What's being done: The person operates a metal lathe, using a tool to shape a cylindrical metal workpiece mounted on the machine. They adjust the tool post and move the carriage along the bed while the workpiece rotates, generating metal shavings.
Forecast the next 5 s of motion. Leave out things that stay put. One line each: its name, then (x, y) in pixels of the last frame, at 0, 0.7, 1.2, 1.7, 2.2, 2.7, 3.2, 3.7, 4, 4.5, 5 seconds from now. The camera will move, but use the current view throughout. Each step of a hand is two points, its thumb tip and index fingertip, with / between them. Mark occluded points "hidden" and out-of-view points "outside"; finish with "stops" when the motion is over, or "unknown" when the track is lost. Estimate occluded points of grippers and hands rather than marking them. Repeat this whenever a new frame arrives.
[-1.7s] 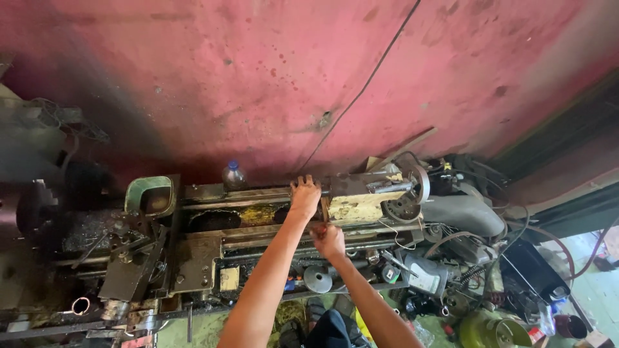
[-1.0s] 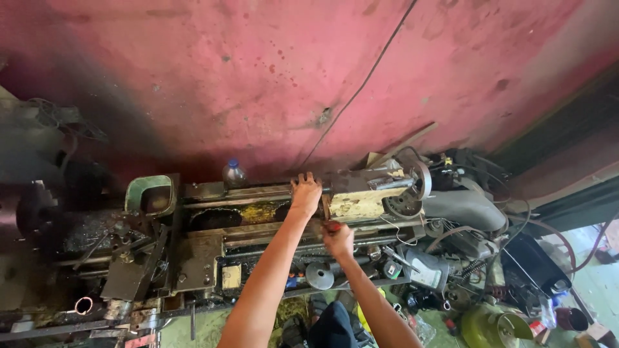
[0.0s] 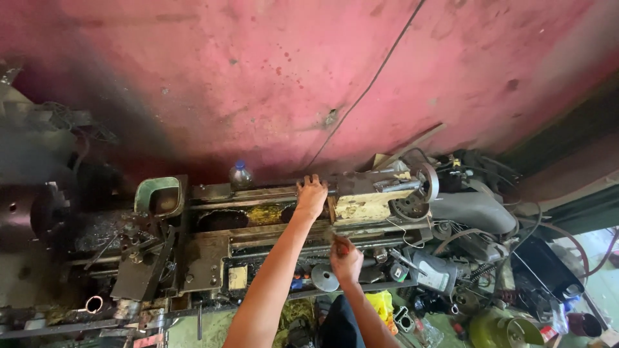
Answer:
red-handled brush: (339, 246) (332, 230) (325, 220) (324, 215) (323, 215) (324, 217) (323, 216) (324, 214) (318, 215) (319, 220) (321, 219)
right hand: (333, 244)/(335, 238) (324, 230)/(327, 231) (312, 227)/(317, 228) (314, 222)/(319, 225) (314, 221)/(319, 225) (309, 222)/(313, 220) (311, 223)/(312, 221) (314, 221)/(316, 219) (314, 226)/(317, 224) (313, 229)/(318, 229) (311, 228)/(314, 226)

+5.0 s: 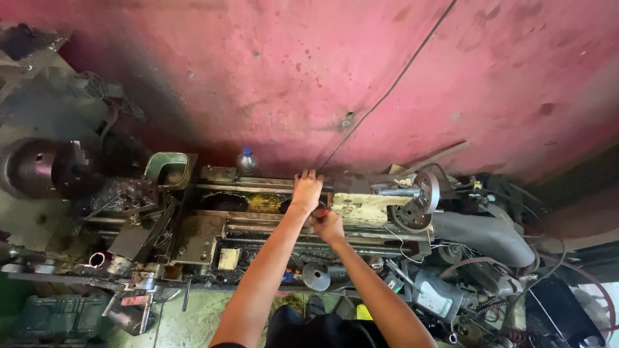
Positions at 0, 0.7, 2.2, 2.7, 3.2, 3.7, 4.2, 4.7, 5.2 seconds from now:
right hand: (308, 220)/(312, 218) (313, 223)/(322, 228) (305, 218)/(311, 221) (303, 219)/(307, 218) (301, 219)/(307, 217) (300, 224)/(299, 220) (305, 215)/(308, 214) stops

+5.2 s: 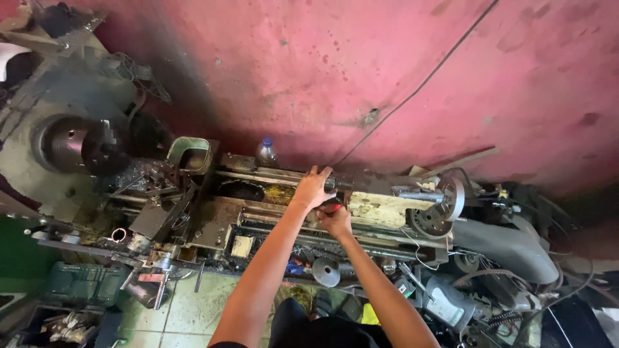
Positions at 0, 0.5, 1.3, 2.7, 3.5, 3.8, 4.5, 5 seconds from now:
right hand: (316, 214)/(319, 211) (320, 215)/(322, 213) (332, 212)/(339, 217) (321, 219)/(326, 220) (316, 217)/(321, 215) (332, 219)/(341, 220) (317, 219)/(319, 215) (316, 221)/(320, 217)

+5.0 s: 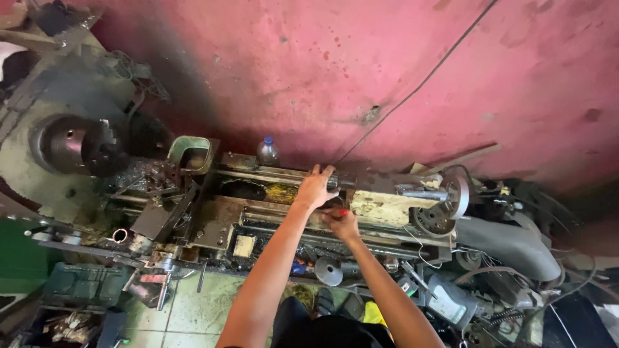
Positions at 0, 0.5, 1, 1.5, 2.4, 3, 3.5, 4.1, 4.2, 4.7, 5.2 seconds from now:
red-handled brush: (336, 213) (336, 211) (339, 207) (335, 206) (332, 211) (335, 210) (332, 212) (331, 220) (325, 219) (315, 217) (312, 213)
left hand: (338, 195)/(333, 171) (337, 196)/(332, 172) (338, 195)/(330, 170) (336, 197)/(331, 171) (337, 196)/(330, 171) (336, 196)/(331, 170) (337, 195)/(331, 171) (336, 194)/(332, 171) (335, 192)/(332, 168) (277, 219)/(273, 213) (264, 223)/(266, 201)
right hand: (316, 219)/(321, 215) (320, 216)/(324, 215) (329, 210)/(335, 214) (324, 216)/(332, 215) (321, 211)/(326, 214) (329, 213)/(339, 218) (325, 222)/(337, 220) (322, 226)/(331, 222) (314, 217)/(322, 218) (305, 215)/(310, 217) (303, 216)/(307, 218)

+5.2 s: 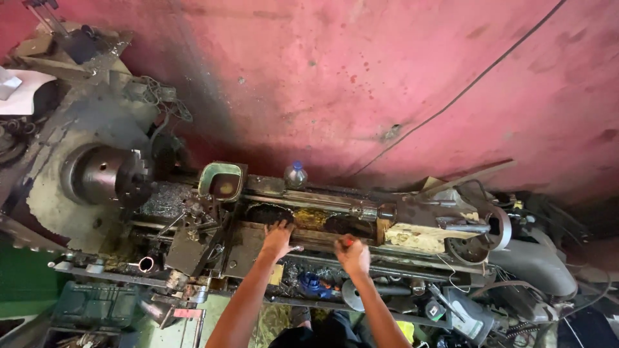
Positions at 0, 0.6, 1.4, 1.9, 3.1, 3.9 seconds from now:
red-handled brush: (345, 241) (344, 237) (364, 233) (345, 225) (308, 213) (345, 223)
left hand: (295, 250)/(295, 226) (290, 248)/(292, 233) (288, 247)/(290, 237) (287, 250)/(289, 239) (296, 247)/(285, 226) (290, 250)/(293, 230)
right hand: (337, 244)/(340, 245) (335, 240)/(338, 242) (359, 237)/(363, 238) (334, 226)/(337, 228) (301, 207)/(308, 208) (339, 227)/(342, 228)

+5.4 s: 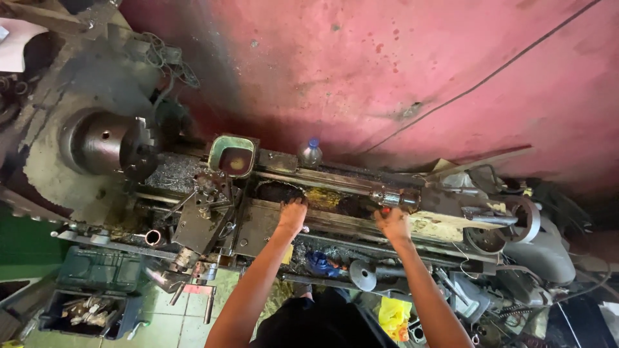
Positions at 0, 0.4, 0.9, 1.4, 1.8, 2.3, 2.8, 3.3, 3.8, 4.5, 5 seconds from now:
red-handled brush: (383, 212) (377, 210) (345, 202) (322, 192) (326, 194) (327, 192) (325, 189) (315, 187) (313, 182) (294, 182) (289, 178)
left hand: (301, 213)/(308, 206) (298, 216)/(305, 212) (301, 230)/(302, 203) (297, 228)/(299, 201) (291, 224)/(295, 213) (292, 214)/(296, 211) (294, 228)/(294, 203) (296, 225)/(273, 204) (284, 225)/(276, 212) (287, 220)/(280, 214) (279, 209)/(266, 207)
right hand: (369, 212)/(382, 221) (362, 216)/(372, 221) (339, 210)/(346, 210) (307, 193)/(314, 194) (320, 199)/(325, 200) (316, 189)/(322, 191) (323, 194)/(326, 192) (313, 189)/(315, 187) (309, 182)/(313, 179) (287, 185)/(295, 184) (279, 175)/(282, 178)

